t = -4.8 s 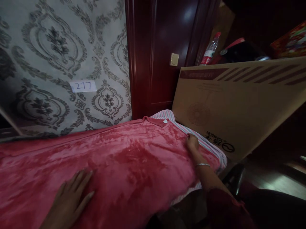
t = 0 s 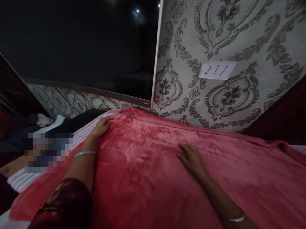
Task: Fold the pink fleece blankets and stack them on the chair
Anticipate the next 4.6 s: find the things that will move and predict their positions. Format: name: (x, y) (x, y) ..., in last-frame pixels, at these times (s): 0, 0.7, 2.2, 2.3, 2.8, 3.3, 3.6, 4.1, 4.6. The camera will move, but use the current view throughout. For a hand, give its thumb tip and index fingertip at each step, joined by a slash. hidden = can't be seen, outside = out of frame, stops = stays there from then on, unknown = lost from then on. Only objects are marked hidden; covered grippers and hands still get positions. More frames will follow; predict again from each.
pink fleece blanket: (175, 175) (177, 178) (179, 184) (177, 182) (176, 179) (180, 179) (184, 183) outside hidden
left hand: (109, 124)/(114, 120) (101, 112)/(102, 111) (105, 117)/(107, 116) (103, 116)/(105, 115) (105, 120)/(106, 118) (107, 121)/(107, 122) (97, 119)/(99, 120) (28, 68)/(32, 70) unknown
right hand: (179, 153)/(178, 146) (178, 151)/(178, 144) (186, 150)/(182, 151) (189, 149)/(184, 146) (181, 153)/(181, 152) (180, 152)/(179, 152) (182, 152)/(179, 151) (304, 138)/(292, 139) unknown

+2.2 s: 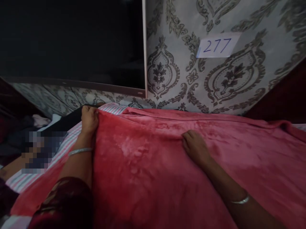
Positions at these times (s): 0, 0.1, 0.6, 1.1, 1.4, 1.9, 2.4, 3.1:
pink fleece blanket: (177, 172) (175, 170) (174, 168) (178, 167) (182, 171) outside hidden (206, 199)
left hand: (96, 112)/(98, 112) (93, 111)/(95, 110) (97, 115)/(97, 113) (98, 116)/(99, 117) (86, 115)/(88, 116) outside unknown
right hand: (183, 139)/(179, 140) (186, 137)/(182, 135) (179, 142)/(178, 141) (177, 142)/(176, 141) (179, 141)/(176, 140) outside/(300, 118) unknown

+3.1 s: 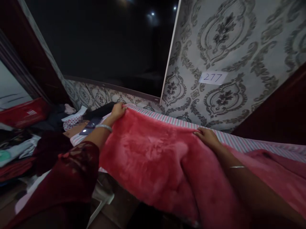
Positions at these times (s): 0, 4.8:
pink fleece blanket: (191, 169) (219, 166)

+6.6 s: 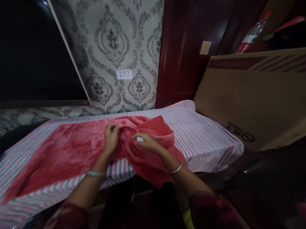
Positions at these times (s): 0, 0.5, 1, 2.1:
left hand: (120, 122)/(119, 126) (142, 176)/(139, 187) (149, 173)/(148, 173) (130, 158)/(130, 158)
right hand: (138, 143)/(133, 139) (144, 159)/(140, 142) (146, 161)/(143, 160) (131, 180)/(124, 161)

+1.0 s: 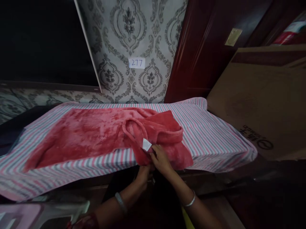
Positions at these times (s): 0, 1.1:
left hand: (153, 165)/(153, 164) (137, 148)/(138, 148)
right hand: (152, 153)/(149, 152) (138, 169)/(133, 150)

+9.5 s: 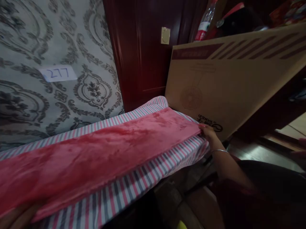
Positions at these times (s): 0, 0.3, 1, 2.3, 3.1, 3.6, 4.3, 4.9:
pink fleece blanket: hidden hidden (113, 154) (127, 140) (124, 140) (124, 142) (127, 139) (126, 147)

